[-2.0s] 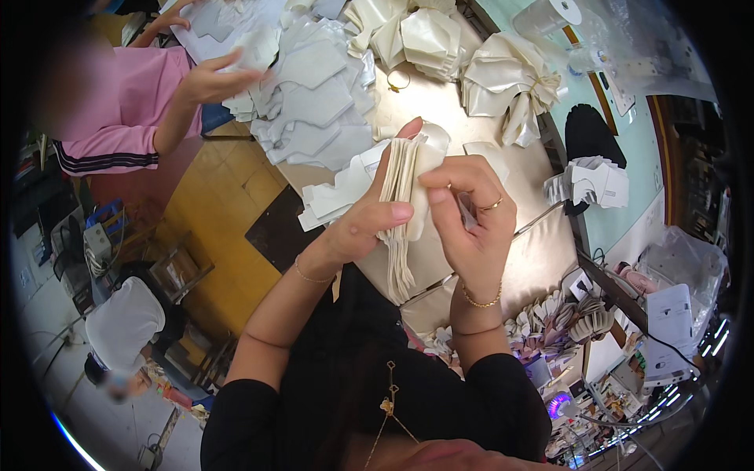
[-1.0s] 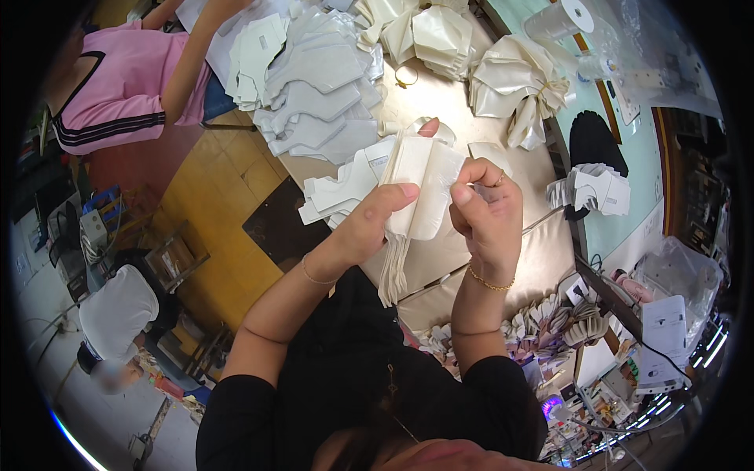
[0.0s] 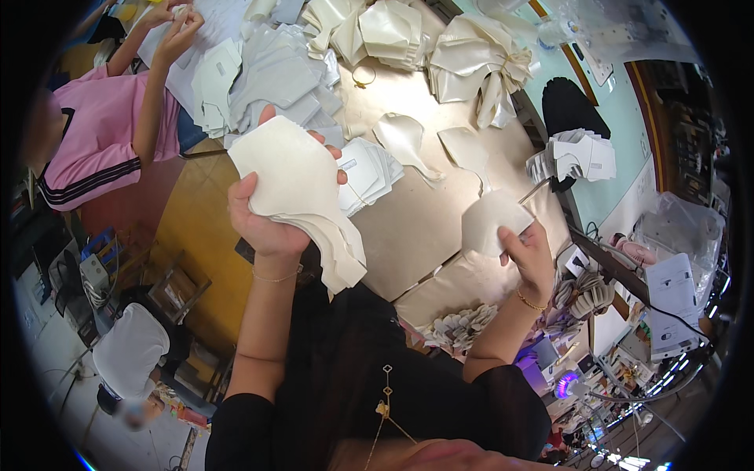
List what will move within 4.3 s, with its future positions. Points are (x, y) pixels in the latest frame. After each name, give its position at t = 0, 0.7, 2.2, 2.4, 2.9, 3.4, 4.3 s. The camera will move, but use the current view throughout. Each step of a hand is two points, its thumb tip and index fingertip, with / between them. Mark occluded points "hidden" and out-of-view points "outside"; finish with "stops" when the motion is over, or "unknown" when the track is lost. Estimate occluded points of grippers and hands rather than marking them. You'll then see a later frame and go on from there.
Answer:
stack of cream fabric pieces: (295, 183) (371, 197) (333, 200) (331, 218) (393, 285) (404, 293) (397, 292)
single cream fabric piece: (492, 221) (412, 230) (412, 230) (412, 230) (412, 223) (414, 204) (419, 214)
left hand: (240, 182)/(277, 107) (364, 170)/(361, 147) (304, 170)/(337, 149) (325, 173)/(353, 152) (406, 246)/(403, 229) (409, 244)/(403, 199) (408, 238)/(413, 211)
right hand: (498, 226)/(494, 216) (379, 232)/(387, 175) (423, 127)/(445, 117) (453, 180)/(461, 173) (421, 232)/(425, 223) (421, 221)/(419, 215) (419, 225)/(420, 223)

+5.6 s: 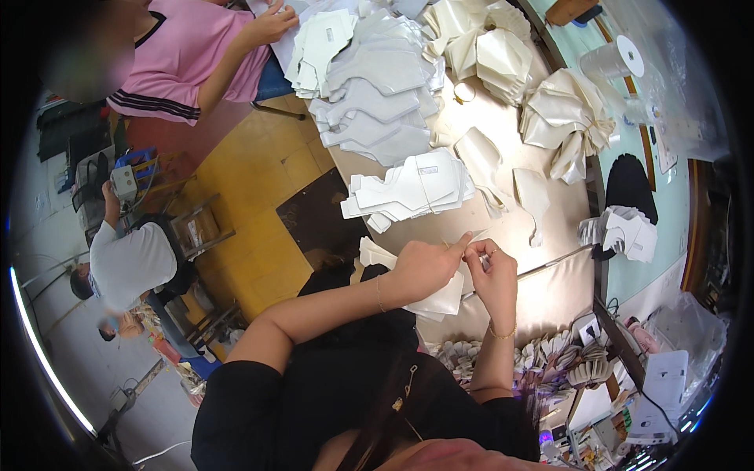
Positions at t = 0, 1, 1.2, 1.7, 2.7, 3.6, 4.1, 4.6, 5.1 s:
single cream fabric piece: (471, 239) (470, 249) (470, 249) (467, 243) (461, 243) (460, 245) (452, 255) (450, 252) (443, 258)
left hand: (446, 263)/(465, 235) (460, 263)/(469, 242) (460, 262)/(470, 241) (456, 259)/(466, 236) (454, 258)/(460, 243) (449, 261)/(457, 242) (450, 262)/(456, 247) (451, 259)/(446, 261) (446, 262)/(441, 261)
right hand: (471, 250)/(471, 251) (472, 257)/(471, 260) (472, 255)/(471, 257) (469, 252)/(468, 253) (463, 251)/(465, 253) (461, 255)/(462, 257) (459, 254)/(461, 258) (457, 256)/(460, 262) (451, 259)/(452, 262)

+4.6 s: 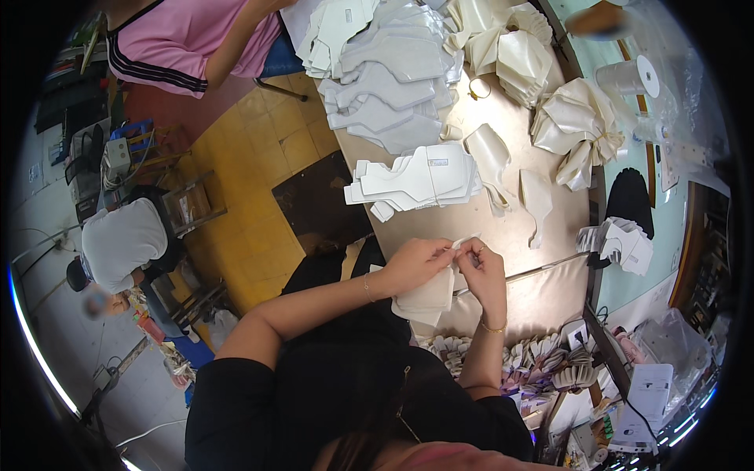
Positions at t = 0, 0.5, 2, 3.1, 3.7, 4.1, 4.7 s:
single cream fabric piece: (461, 247) (454, 253) (450, 260) (447, 267) stops
left hand: (453, 254)/(447, 255) (447, 256)/(442, 255) (443, 251)/(438, 251) stops

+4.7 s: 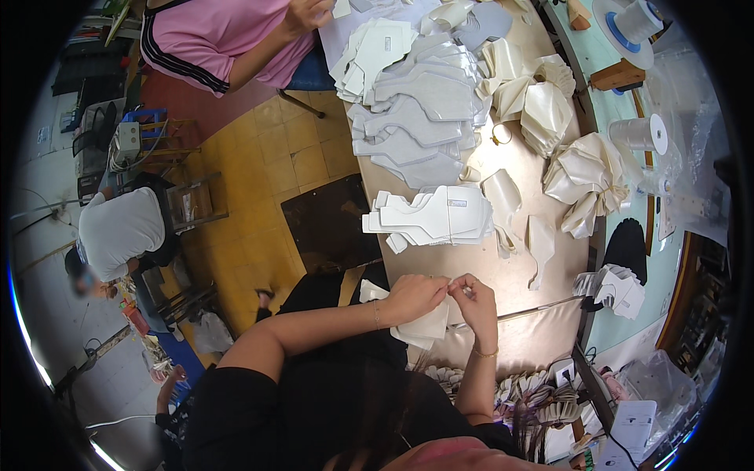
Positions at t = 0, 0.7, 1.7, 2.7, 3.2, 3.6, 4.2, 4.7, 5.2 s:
stack of cream fabric pieces: (422, 326) (416, 322) (411, 317) (318, 315) (304, 316) (308, 288) (334, 304) (338, 305) (355, 300)
single cream fabric piece: (454, 304) (450, 296) (440, 280) (391, 251) (364, 256) (360, 214) (485, 226) (562, 235) (536, 240)
left hand: (445, 288)/(442, 288) (444, 286)/(439, 289) (431, 280)/(431, 281) (342, 243)/(362, 255) (317, 243)/(339, 254) (305, 226)/(335, 222) (352, 232)/(390, 227) (363, 238)/(392, 237) (371, 236)/(406, 248)
right hand: (452, 285)/(452, 287) (449, 289)/(451, 292) (447, 283)/(449, 291) (567, 292)/(566, 303) (451, 113)/(436, 85) (406, 197)/(405, 145) (504, 254)/(503, 256) (561, 254)/(559, 256) (541, 253)/(548, 262)

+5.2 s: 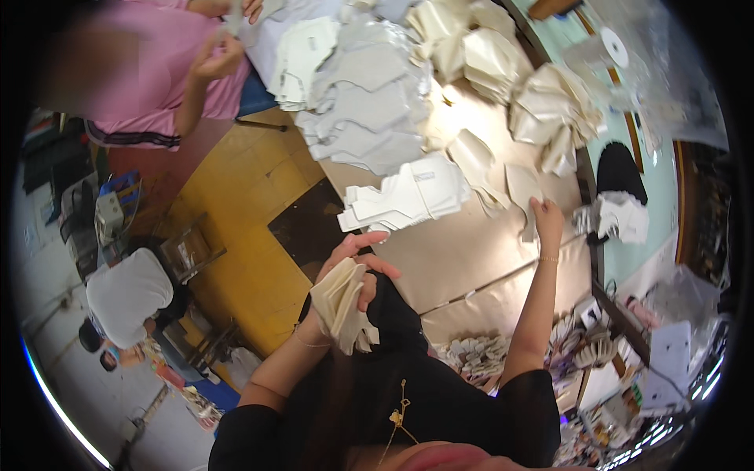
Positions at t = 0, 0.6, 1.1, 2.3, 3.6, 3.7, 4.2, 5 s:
stack of cream fabric pieces: (342, 304) (363, 249) (422, 270) (430, 259) stops
banded bundle of white cut pieces: (406, 197) (406, 197) (406, 197) (399, 192) (315, 209) (316, 216) (309, 226) (297, 225)
left hand: (344, 237)/(383, 237) (330, 217)/(364, 210) (389, 256)/(365, 218) (357, 153)/(386, 149) (303, 174)/(365, 166) (304, 178)/(368, 174) (304, 199)/(363, 191) (296, 213)/(330, 192)
right hand: (532, 200)/(541, 207) (424, 245)/(426, 227) (435, 270)/(441, 263) (426, 236)/(427, 189) (370, 240)/(311, 147) (373, 233)/(315, 141) (363, 236)/(352, 159) (348, 244)/(342, 203)

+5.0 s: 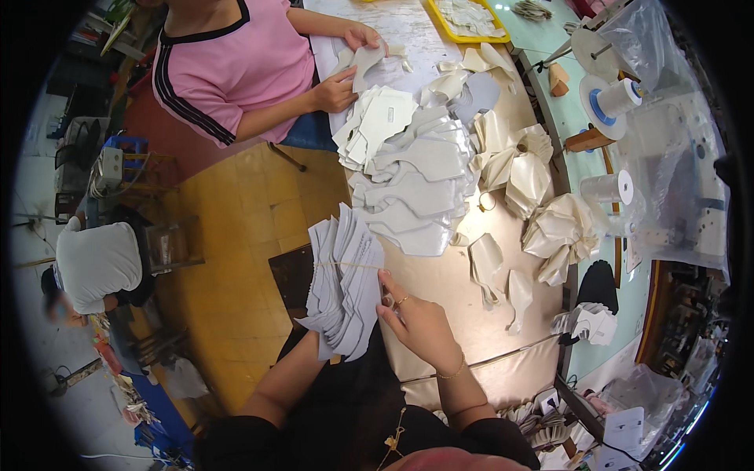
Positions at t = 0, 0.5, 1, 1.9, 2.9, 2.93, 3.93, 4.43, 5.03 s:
banded bundle of white cut pieces: (344, 280) (344, 288) (350, 297) (354, 296) (397, 301) (398, 303) (431, 307) (416, 292) (419, 294)
left hand: (331, 266)/(366, 256) (335, 270)/(371, 267) (358, 281)/(389, 286) (374, 283)/(394, 289) (394, 296)/(377, 266) (396, 297)/(379, 267) (398, 277)/(401, 237) (418, 289)/(407, 262) (415, 306)/(406, 261)
right hand: (381, 310)/(385, 273) (387, 308)/(383, 280) (384, 300)/(388, 292) (387, 299)/(394, 296) (397, 314)/(409, 286) (400, 313)/(409, 287) (433, 313)/(426, 308) (422, 297)/(417, 297) (431, 339)/(453, 322)

